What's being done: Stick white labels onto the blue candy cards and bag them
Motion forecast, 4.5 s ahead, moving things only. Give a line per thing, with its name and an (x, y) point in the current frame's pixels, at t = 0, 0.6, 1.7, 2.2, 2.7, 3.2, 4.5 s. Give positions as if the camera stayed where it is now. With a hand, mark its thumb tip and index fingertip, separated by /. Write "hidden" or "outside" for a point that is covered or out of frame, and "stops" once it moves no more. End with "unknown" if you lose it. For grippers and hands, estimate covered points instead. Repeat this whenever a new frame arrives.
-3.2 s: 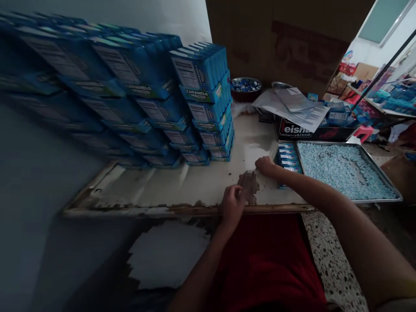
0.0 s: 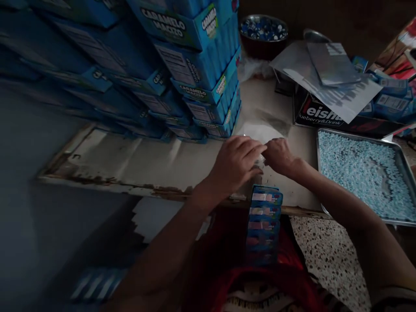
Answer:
blue candy display box: (263, 224) (263, 224) (263, 224) (263, 222) (262, 222) (261, 223) (275, 210)
clear plastic bag: (261, 143) (260, 147) (263, 155) (264, 157) (266, 152) (263, 156) (278, 207)
left hand: (261, 164)/(261, 155) (254, 169)/(252, 172) (255, 180)/(252, 184) (246, 187)/(247, 192) unknown
right hand: (260, 163)/(263, 158) (276, 173)/(275, 173) (277, 187)/(277, 190) (285, 193)/(282, 202) (283, 202)/(280, 205) (283, 216)/(278, 218) (276, 262)/(287, 229)

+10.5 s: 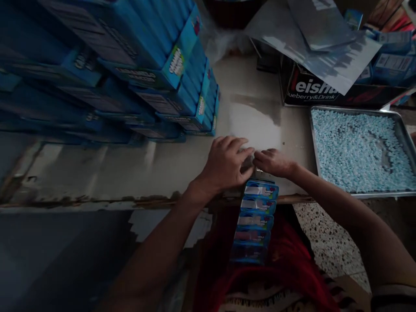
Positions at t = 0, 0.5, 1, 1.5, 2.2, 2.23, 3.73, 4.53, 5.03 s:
blue candy display box: (255, 223) (255, 223) (255, 223) (255, 214) (257, 216) (257, 215) (253, 220) (261, 205) (268, 188)
clear plastic bag: (255, 137) (255, 138) (254, 142) (267, 143) (260, 138) (259, 136) (258, 158) (264, 203) (268, 187)
left hand: (250, 160)/(255, 149) (250, 170)/(259, 162) (247, 171)/(244, 176) (244, 176)/(248, 177) (237, 187)/(235, 188) (237, 184)/(235, 186) (238, 207)/(237, 208) (259, 254)/(248, 226) (250, 227)/(257, 219)
right hand: (256, 160)/(256, 164) (261, 169)/(260, 170) (266, 175)/(266, 175) (281, 181)/(281, 189) (280, 190)/(277, 189) (279, 189)/(277, 188) (279, 210)/(277, 221) (283, 267)/(286, 230) (284, 230)/(279, 213)

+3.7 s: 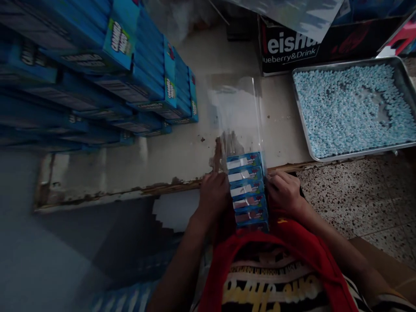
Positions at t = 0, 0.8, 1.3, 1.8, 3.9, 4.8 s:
blue candy display box: (248, 192) (254, 179) (257, 162) (259, 161) outside outside
clear plastic bag: (242, 134) (255, 176) (256, 161) (256, 162) outside outside
clear plastic bag: hidden (237, 103) (237, 103) (237, 103) (237, 103) (247, 106)
left hand: (232, 184)/(231, 185) (258, 220)/(245, 199) (246, 199)/(253, 192) (246, 207)/(236, 175) (116, 106)/(28, 92) unknown
right hand: (267, 179)/(268, 189) (279, 226)/(277, 195) (278, 196)/(269, 182) (281, 195)/(285, 165) (253, 126)/(249, 121) (250, 105)/(263, 107)

